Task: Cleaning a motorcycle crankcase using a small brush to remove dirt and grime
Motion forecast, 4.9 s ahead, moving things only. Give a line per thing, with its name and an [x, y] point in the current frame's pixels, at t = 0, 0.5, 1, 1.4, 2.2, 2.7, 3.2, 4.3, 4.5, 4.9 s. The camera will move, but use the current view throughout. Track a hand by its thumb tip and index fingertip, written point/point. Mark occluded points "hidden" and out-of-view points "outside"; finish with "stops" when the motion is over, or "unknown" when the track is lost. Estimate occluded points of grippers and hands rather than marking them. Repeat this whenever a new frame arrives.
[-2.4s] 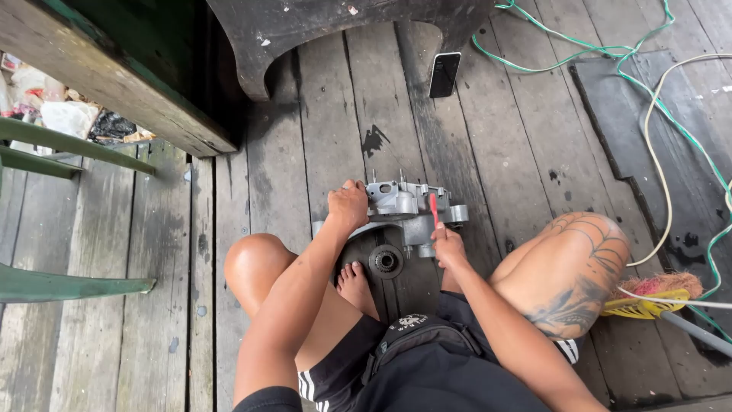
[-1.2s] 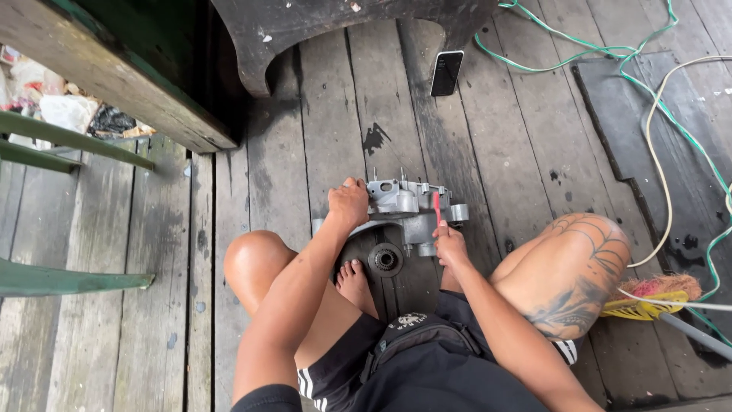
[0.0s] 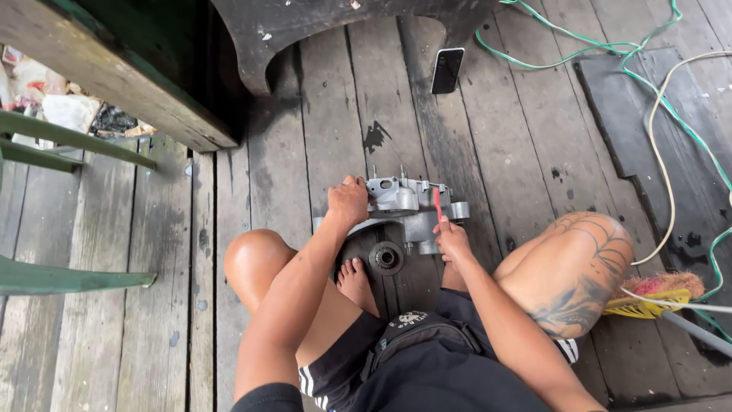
red toothbrush: [438, 205] [427, 206] [426, 204] [427, 204] stops

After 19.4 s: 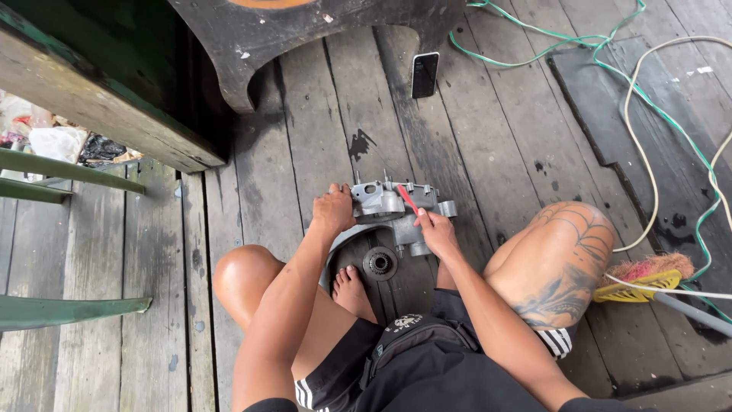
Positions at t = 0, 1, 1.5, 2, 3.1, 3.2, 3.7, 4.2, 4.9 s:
red toothbrush: [408, 200] [405, 199] [395, 197] [395, 188] [390, 195] [390, 196] [395, 198] stops
right hand: [421, 212]/[415, 226] [420, 211]/[416, 225] [418, 198]/[422, 212] [421, 186]/[421, 200] [416, 199]/[413, 212] [414, 198]/[412, 212] [421, 199]/[421, 214] [420, 198]/[424, 216] [415, 200]/[419, 221]

